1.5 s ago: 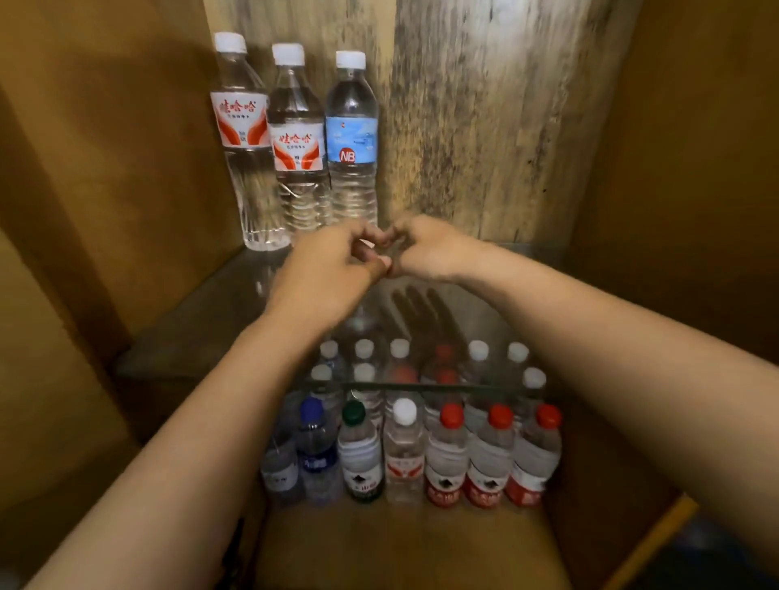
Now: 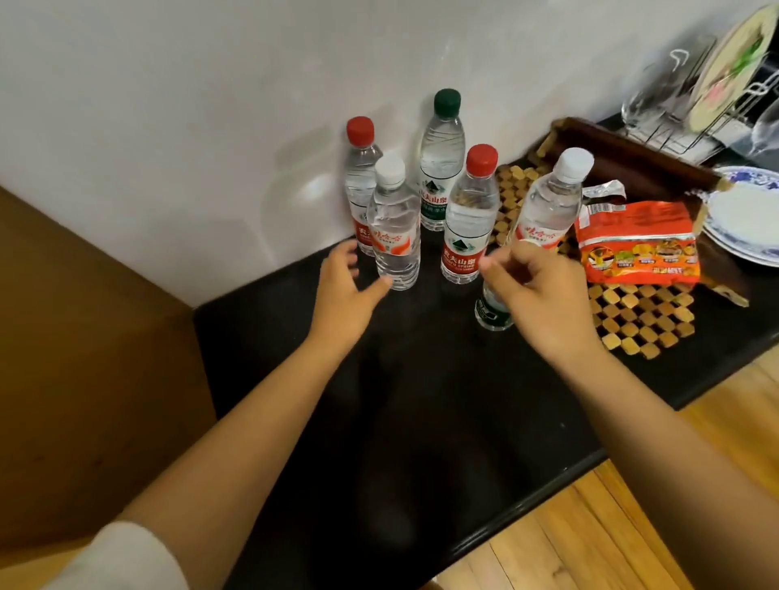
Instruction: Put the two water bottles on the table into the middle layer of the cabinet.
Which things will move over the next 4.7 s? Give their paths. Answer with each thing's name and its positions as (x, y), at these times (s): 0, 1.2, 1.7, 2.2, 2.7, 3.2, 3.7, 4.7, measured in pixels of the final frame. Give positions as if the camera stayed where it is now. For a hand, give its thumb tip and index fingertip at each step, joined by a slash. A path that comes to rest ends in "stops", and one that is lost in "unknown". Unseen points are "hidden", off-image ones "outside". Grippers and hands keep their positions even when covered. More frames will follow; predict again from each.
white-capped Wahaha water bottle: (394, 228) (296, 388) (234, 499) (245, 488) outside hidden hidden hidden
red-capped Nongfu Spring water bottle: (470, 219) (336, 364) (301, 481) (336, 447) outside hidden hidden hidden
left hand: (391, 275)/(359, 239) (307, 374)/(292, 333) (258, 490)/(225, 434) (287, 523)/(229, 453) outside unknown
right hand: (482, 258)/(481, 273) (313, 332)/(319, 289) (281, 514)/(295, 424) (327, 524)/(322, 451) outside unknown

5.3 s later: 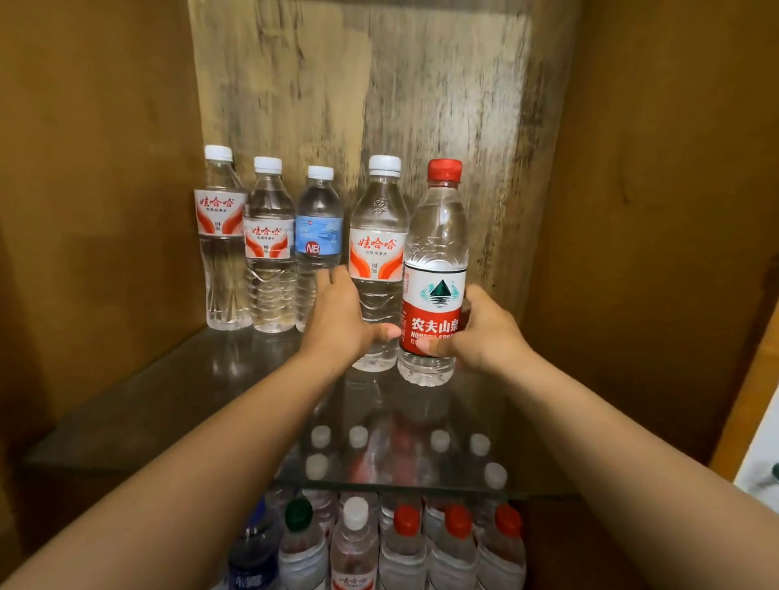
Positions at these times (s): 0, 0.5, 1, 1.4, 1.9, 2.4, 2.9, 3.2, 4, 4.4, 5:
white-capped Wahaha water bottle: (379, 262) (365, 246) (366, 245) (365, 244) (362, 243) (384, 250) stops
red-capped Nongfu Spring water bottle: (435, 275) (411, 259) (409, 255) (409, 255) (408, 252) (433, 301) stops
red-capped Nongfu Spring water bottle: (769, 484) (769, 484) (769, 484) (769, 484) (769, 484) (769, 484) (769, 484) (769, 484) outside outside outside
left hand: (404, 329)/(360, 271) (385, 300)/(336, 248) (377, 303)/(339, 224) (380, 301)/(334, 224) (392, 323)/(367, 248) (554, 506)/(552, 454) outside outside (727, 494)/(683, 461) (726, 490)/(690, 465) (748, 544)/(711, 513)
right hand: (412, 341)/(441, 295) (388, 310)/(419, 280) (386, 305)/(419, 278) (387, 310)/(421, 274) (387, 314)/(432, 259) (524, 453)/(495, 418) outside outside outside outside outside

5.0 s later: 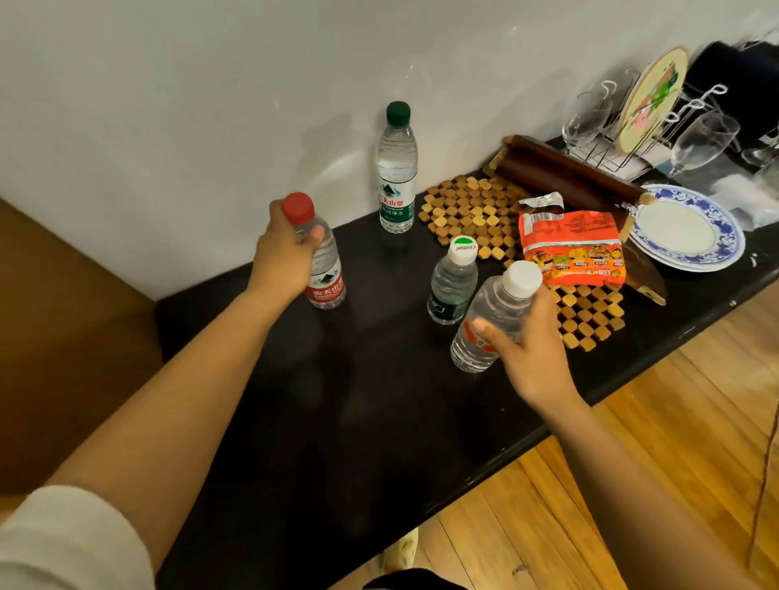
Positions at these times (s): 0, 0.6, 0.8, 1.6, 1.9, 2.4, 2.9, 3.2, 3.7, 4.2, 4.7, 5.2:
red-capped Nongfu Spring water bottle: (316, 253) (167, 459) (114, 517) (142, 503) outside hidden hidden hidden hidden hidden hidden hidden
white-capped Wahaha water bottle: (494, 319) (267, 435) (206, 470) (245, 437) (165, 500) hidden hidden hidden hidden hidden hidden hidden
left hand: (321, 224)/(297, 204) (225, 400)/(203, 368) (194, 446)/(169, 411) (222, 494)/(186, 448) outside/(83, 506) unknown
right hand: (471, 322)/(512, 273) (277, 435)/(280, 369) (227, 467)/(212, 397) (257, 488)/(259, 415) (199, 555)/(187, 479) unknown

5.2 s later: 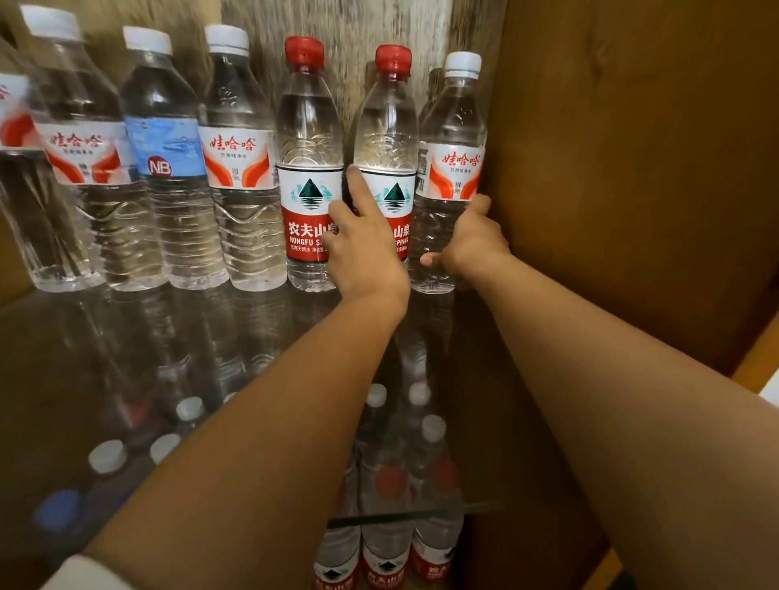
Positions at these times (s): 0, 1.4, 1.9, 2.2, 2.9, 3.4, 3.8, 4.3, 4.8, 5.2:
green-capped water bottle: (701, 421) (701, 421) (701, 421) (701, 421) (701, 421) (701, 421) (715, 428) (712, 434) (737, 519) outside
left hand: (387, 252)/(346, 168) (361, 242)/(340, 148) (422, 332)/(440, 296) (687, 566)/(684, 533) outside (681, 486)/(639, 445) (705, 427)/(677, 409) (712, 428)/(676, 406) (731, 524)/(698, 480) outside/(643, 574)
right hand: (415, 253)/(462, 207) (404, 246)/(462, 206) (423, 301)/(419, 273) outside/(657, 550) outside (772, 572)/outside (770, 574)/outside (765, 570)/outside outside outside

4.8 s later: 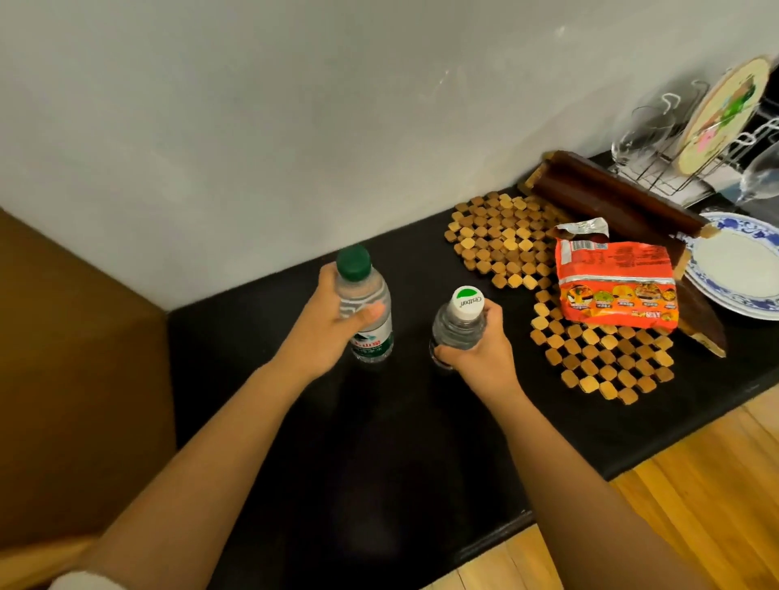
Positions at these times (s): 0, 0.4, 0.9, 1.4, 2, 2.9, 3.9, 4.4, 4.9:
green-capped water bottle: (364, 307) (219, 466) outside hidden hidden hidden hidden hidden hidden
small C'estbon water bottle with dark green label: (458, 328) (339, 424) outside hidden hidden hidden hidden hidden hidden
left hand: (383, 306)/(363, 264) (257, 472)/(235, 402) outside unknown
right hand: (433, 351)/(469, 300) (325, 457)/(341, 389) outside unknown

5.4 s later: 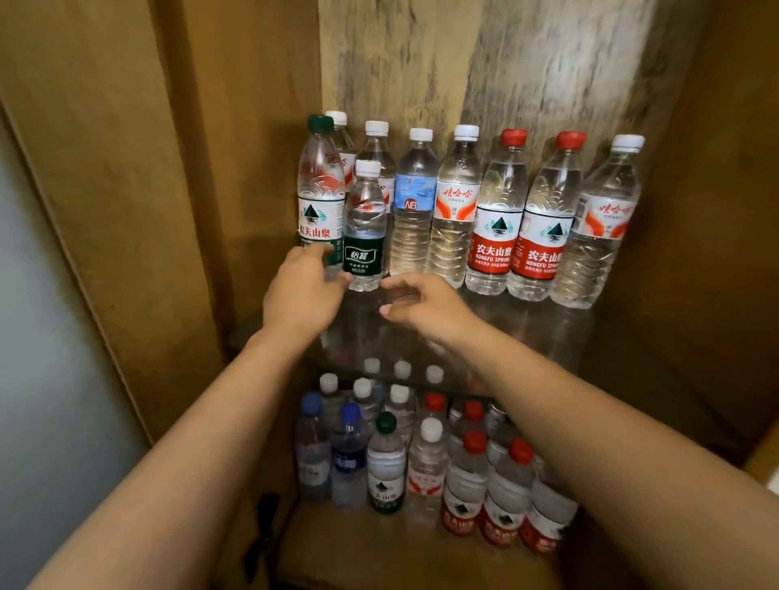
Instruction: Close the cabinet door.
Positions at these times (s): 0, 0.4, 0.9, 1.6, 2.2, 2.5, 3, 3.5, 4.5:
wood-framed glass cabinet door: (55, 353) (55, 353) (55, 353) outside (374, 504) (418, 410) (404, 348) (402, 345) (387, 304)
left hand: (348, 272)/(332, 246) (306, 515)/(330, 487) unknown
right hand: (380, 312)/(379, 283) (381, 588)/outside unknown

